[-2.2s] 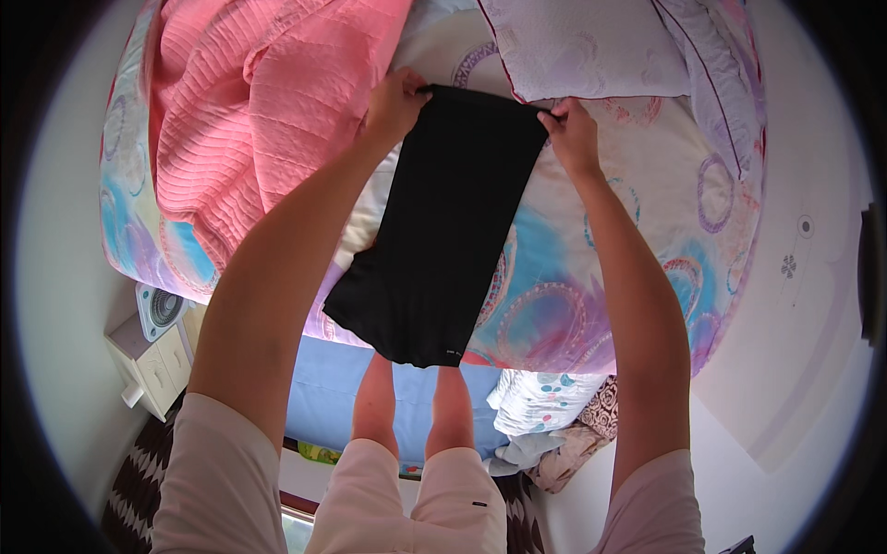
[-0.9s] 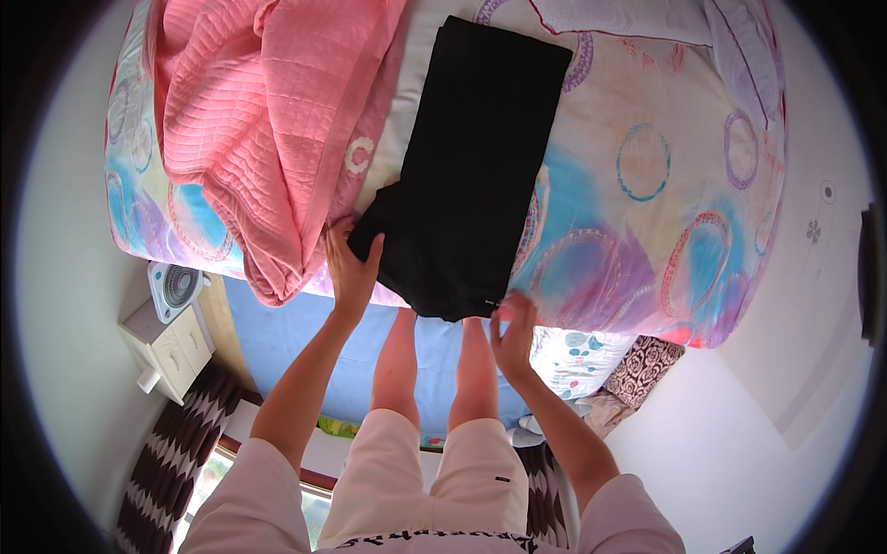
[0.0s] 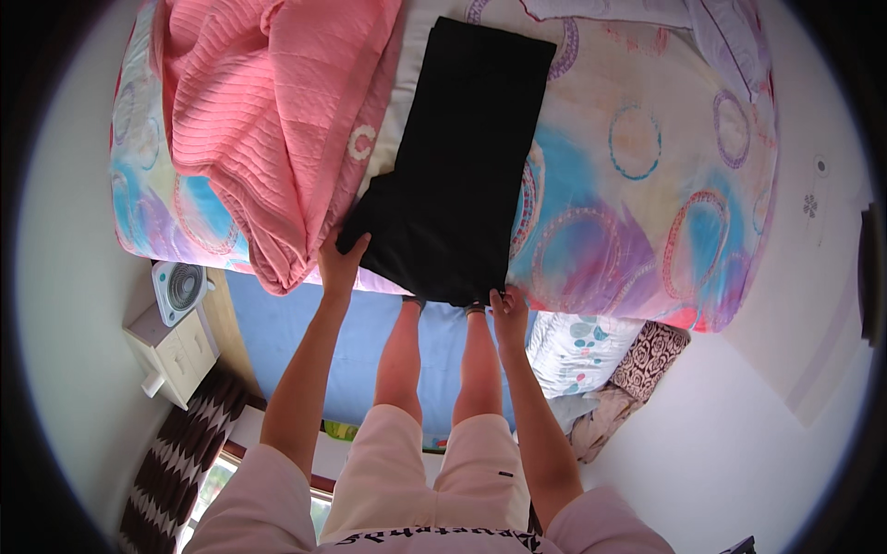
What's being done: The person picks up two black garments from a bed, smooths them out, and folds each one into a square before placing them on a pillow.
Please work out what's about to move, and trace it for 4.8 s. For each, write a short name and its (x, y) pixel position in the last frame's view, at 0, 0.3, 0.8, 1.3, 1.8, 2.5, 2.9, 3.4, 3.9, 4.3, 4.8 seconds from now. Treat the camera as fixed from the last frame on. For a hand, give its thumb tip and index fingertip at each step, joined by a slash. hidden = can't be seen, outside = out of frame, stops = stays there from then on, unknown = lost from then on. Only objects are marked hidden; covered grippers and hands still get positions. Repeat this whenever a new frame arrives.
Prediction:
black trousers: (460, 169) (460, 169) (461, 167) (452, 220) (451, 212) (453, 179) (458, 174) (454, 174) (442, 248) (447, 222) (443, 209)
left hand: (368, 234)/(351, 229) (371, 244)/(356, 239) (389, 254)/(380, 247) (387, 310)/(380, 302) (372, 298)/(372, 297) (345, 244)/(354, 250) (409, 262)/(401, 237) (401, 257)/(417, 228) (387, 327)/(403, 307) (382, 260)/(392, 237) (379, 170)/(379, 139)
right hand: (493, 291)/(495, 292) (489, 289)/(494, 292) (482, 281)/(486, 279) (492, 327)/(493, 338) (512, 299)/(514, 293) (519, 226)/(516, 221) (490, 248)/(500, 220) (482, 256)/(467, 227) (490, 322)/(469, 302) (492, 252)/(487, 237) (514, 183)/(521, 168)

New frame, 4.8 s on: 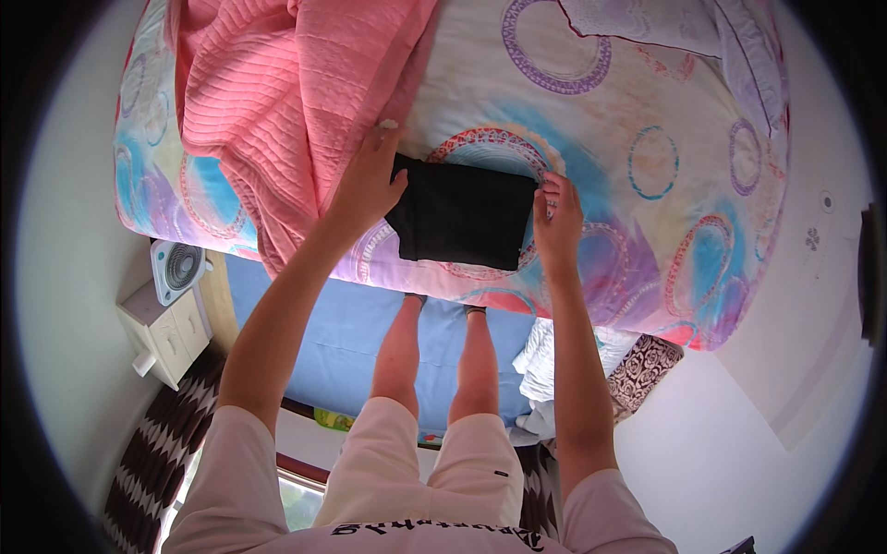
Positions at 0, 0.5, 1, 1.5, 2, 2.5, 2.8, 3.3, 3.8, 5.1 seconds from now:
black trousers: (463, 211) (457, 209) (446, 213) (455, 213) (452, 215) (449, 231) (447, 234) (447, 222) (455, 224) (477, 215)
left hand: (403, 165)/(406, 135) (413, 221)/(394, 203) (415, 256)/(401, 246) (407, 264)/(399, 251) (421, 240)/(408, 235) (438, 269)/(432, 260) (438, 274)/(429, 265) (436, 266)/(429, 257) (416, 240)/(412, 237) (449, 197)/(407, 176)
right hand: (537, 192)/(544, 177) (508, 193)/(530, 171) (442, 190)/(444, 160) (443, 186)/(453, 166) (401, 170)/(401, 148) (430, 216)/(419, 221) (443, 217)/(434, 224) (464, 206)/(424, 194) (441, 198)/(433, 188) (500, 220)/(525, 212)

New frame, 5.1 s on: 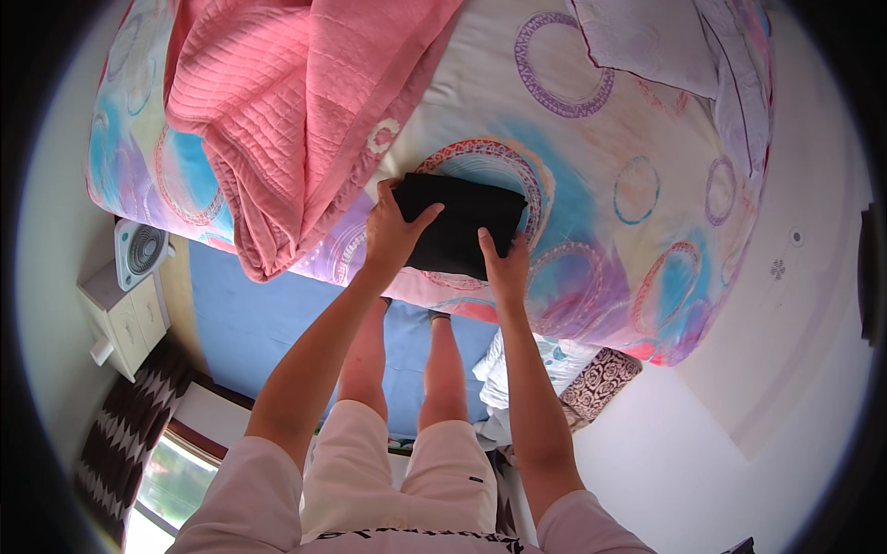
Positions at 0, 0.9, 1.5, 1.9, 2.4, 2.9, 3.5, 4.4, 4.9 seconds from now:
black trousers: (460, 224) (562, 252) (559, 248) (547, 249) (561, 262) (558, 386) (552, 374) stops
left hand: (436, 204)/(395, 178) (551, 223)/(536, 191) (545, 234)/(561, 205) (527, 225)/(482, 200) (554, 235)/(536, 211) (575, 365)/(578, 354) (570, 360)/(581, 352) (505, 373)/(531, 370) (438, 311)/(446, 280)
right hand: (483, 231)/(506, 225) (584, 275)/(588, 274) (571, 250)/(598, 235) (586, 253)/(594, 258) (591, 280)/(590, 275) (558, 396)/(555, 395) (532, 393)/(533, 396) (507, 400)/(521, 405) (548, 343)/(569, 330)

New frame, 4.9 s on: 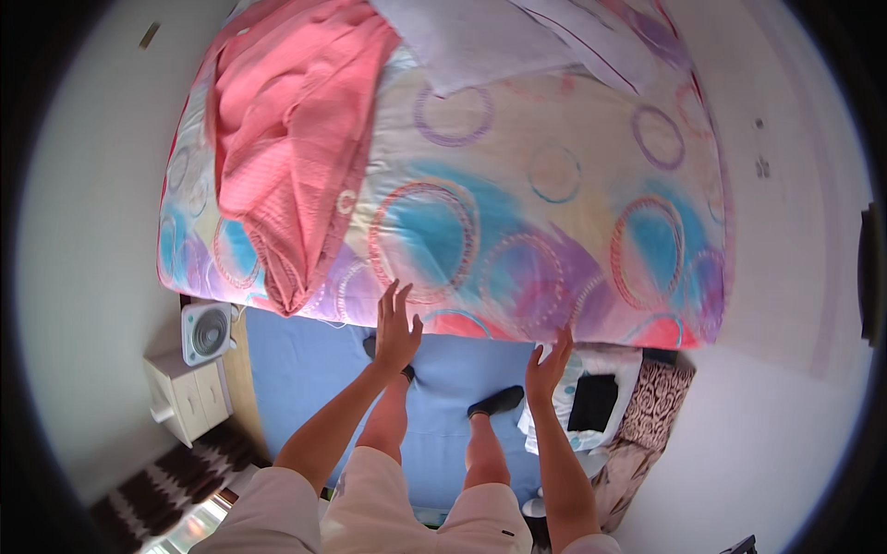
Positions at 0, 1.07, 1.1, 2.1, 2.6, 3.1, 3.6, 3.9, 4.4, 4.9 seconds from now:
pink quilted blanket: (294, 138) (275, 116) (278, 109) (247, 105) (168, 133) (171, 88) (172, 101) (224, 106) hidden (154, 211)
left hand: (414, 317)/(409, 285) (331, 292)/(341, 305) (331, 301)/(343, 313) (222, 351)/(236, 353) (164, 345)/(182, 339) (142, 304)/(201, 294) (183, 546)/(195, 467) outside (88, 451)/(67, 391) (105, 381)/(110, 348)
right hand: (543, 347)/(558, 327) (343, 259)/(365, 254) (341, 266)/(364, 262) (425, 196)/(420, 219) (133, 435)/(146, 407) (157, 478)/(170, 469) (251, 205)/(349, 197) (243, 163)/(263, 174) unknown

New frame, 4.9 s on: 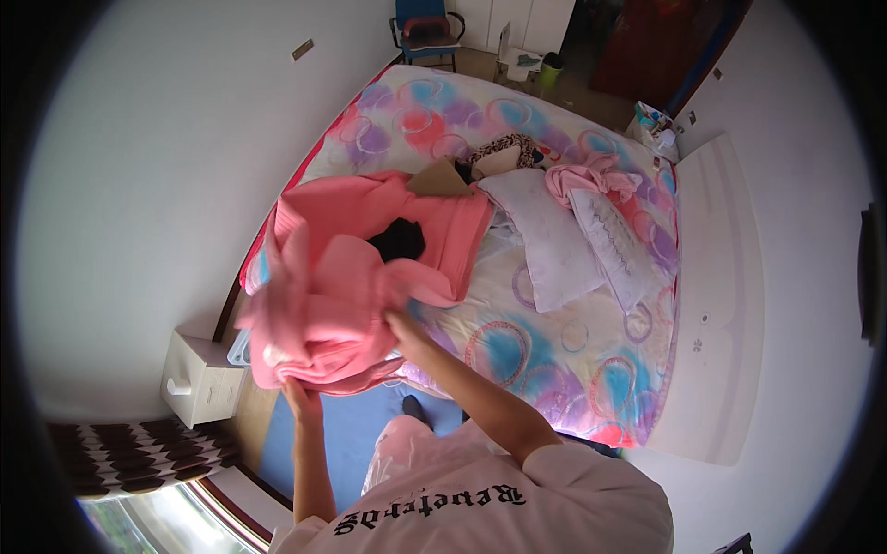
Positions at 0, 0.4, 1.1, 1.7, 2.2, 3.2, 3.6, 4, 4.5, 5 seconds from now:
pink quilted blanket: (349, 277) (447, 285) (528, 293) (473, 283) (445, 300) (448, 290) stops
small black garment: (398, 240) (398, 240) (398, 240) (398, 240) (398, 240) (476, 263) (480, 320) (458, 323) (448, 354) (393, 386)
left hand: (287, 381)/(287, 357) (463, 355)/(455, 331) (545, 396)/(543, 374) (438, 318)/(437, 324) (419, 388)/(418, 393) (453, 338)/(453, 321) (439, 314)/(461, 311) (461, 327)/(447, 323) (428, 365)/(440, 351) (341, 386)/(359, 368)
right hand: (378, 314)/(371, 302) (567, 345)/(561, 334) (663, 359)/(664, 350) (498, 347)/(497, 336) (488, 270)/(485, 263) (476, 286)/(490, 272) (508, 330)/(490, 330) (474, 344)/(480, 330) (471, 355)/(469, 334) (442, 358)/(430, 350)

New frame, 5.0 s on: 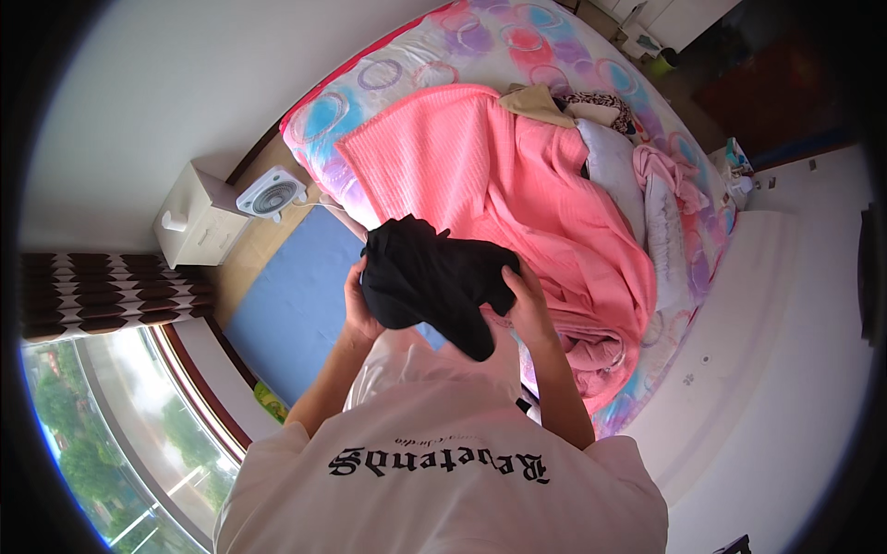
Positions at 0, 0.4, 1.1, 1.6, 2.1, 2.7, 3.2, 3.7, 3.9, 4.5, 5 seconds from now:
small black garment: (432, 280) (377, 245) (350, 224) (330, 207) (320, 210) (318, 221) (302, 232) (301, 212) (318, 184) (355, 203) (368, 181)
left hand: (368, 258)/(396, 245) (323, 209)/(364, 220) (305, 194)/(333, 201) (292, 194)/(323, 193) (287, 198)/(322, 192) (282, 212)/(314, 195) (255, 228)/(294, 212) (248, 181)/(275, 177) (257, 164)/(279, 164) (284, 135)/(311, 125) (301, 142)/(308, 116)
right hand: (506, 268)/(491, 255) (420, 222)/(403, 212) (435, 223)/(443, 225) (39, 332)/(44, 299) unknown

